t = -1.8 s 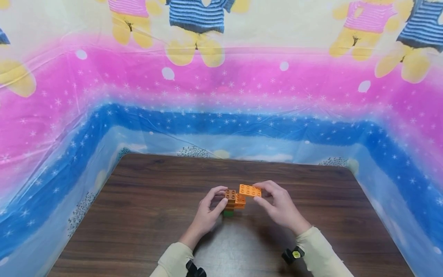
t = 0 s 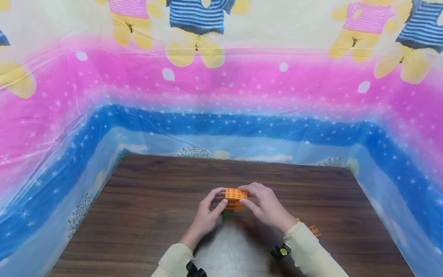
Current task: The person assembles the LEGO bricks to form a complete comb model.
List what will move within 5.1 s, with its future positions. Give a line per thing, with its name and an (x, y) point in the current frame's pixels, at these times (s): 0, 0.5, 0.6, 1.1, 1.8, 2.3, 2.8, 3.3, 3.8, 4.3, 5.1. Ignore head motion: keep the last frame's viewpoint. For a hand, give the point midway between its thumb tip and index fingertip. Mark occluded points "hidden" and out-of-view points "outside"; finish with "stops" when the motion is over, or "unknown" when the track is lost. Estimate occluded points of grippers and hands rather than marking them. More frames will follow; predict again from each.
right hand: (234, 192) (234, 193) (234, 193) (234, 193) (234, 193) (228, 191) (227, 191) (227, 191) (228, 191) (240, 191) (266, 197)

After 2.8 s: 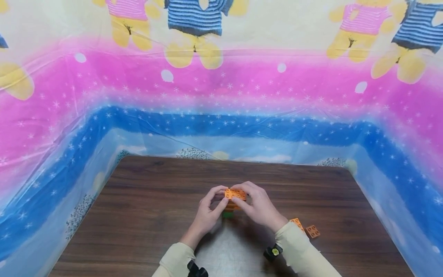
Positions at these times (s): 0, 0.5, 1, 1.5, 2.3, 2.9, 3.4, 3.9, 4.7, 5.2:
right hand: (226, 192) (226, 191) (226, 192) (239, 191) (265, 197) (285, 206) (296, 216) (299, 221) (302, 226) (302, 220)

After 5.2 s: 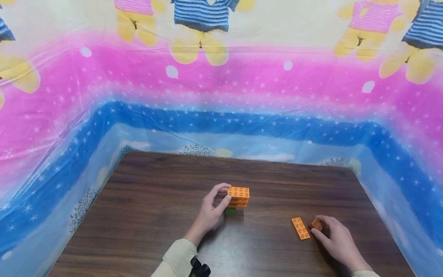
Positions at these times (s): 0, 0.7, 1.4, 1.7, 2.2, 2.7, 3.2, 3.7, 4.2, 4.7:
brown 2x2 LEGO brick: (316, 225) (303, 211) (283, 200) (277, 195) (267, 191) (253, 188) (241, 187) (236, 188) stops
right hand: (304, 220) (291, 206) (275, 196) (268, 192) (259, 188) (245, 186) (235, 186) (230, 187) stops

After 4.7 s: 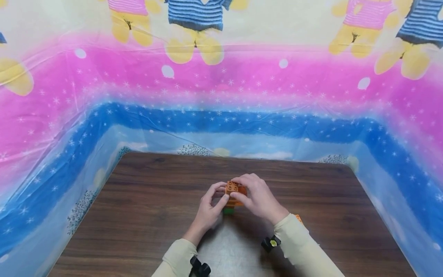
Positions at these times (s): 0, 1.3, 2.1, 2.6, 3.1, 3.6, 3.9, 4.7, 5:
right hand: (226, 185) (226, 185) (227, 185) (227, 185) (228, 185) (228, 185) (229, 184) (259, 195) (271, 204)

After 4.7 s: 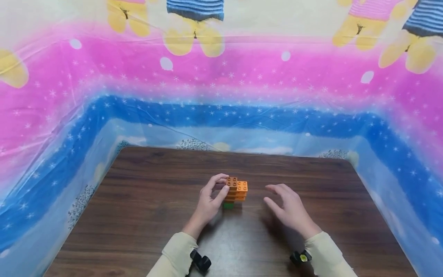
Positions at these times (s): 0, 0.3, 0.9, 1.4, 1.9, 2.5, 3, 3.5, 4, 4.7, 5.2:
orange 2x4 LEGO plate: (299, 218) (299, 218) (299, 218) (298, 221) (296, 219) (291, 210) (284, 201) (275, 194) (265, 190) (249, 185) (241, 184)
right hand: (259, 190) (271, 199) (284, 213) (288, 217) (289, 215) (284, 205) (277, 196) (269, 190) (260, 185) (245, 180) (237, 179)

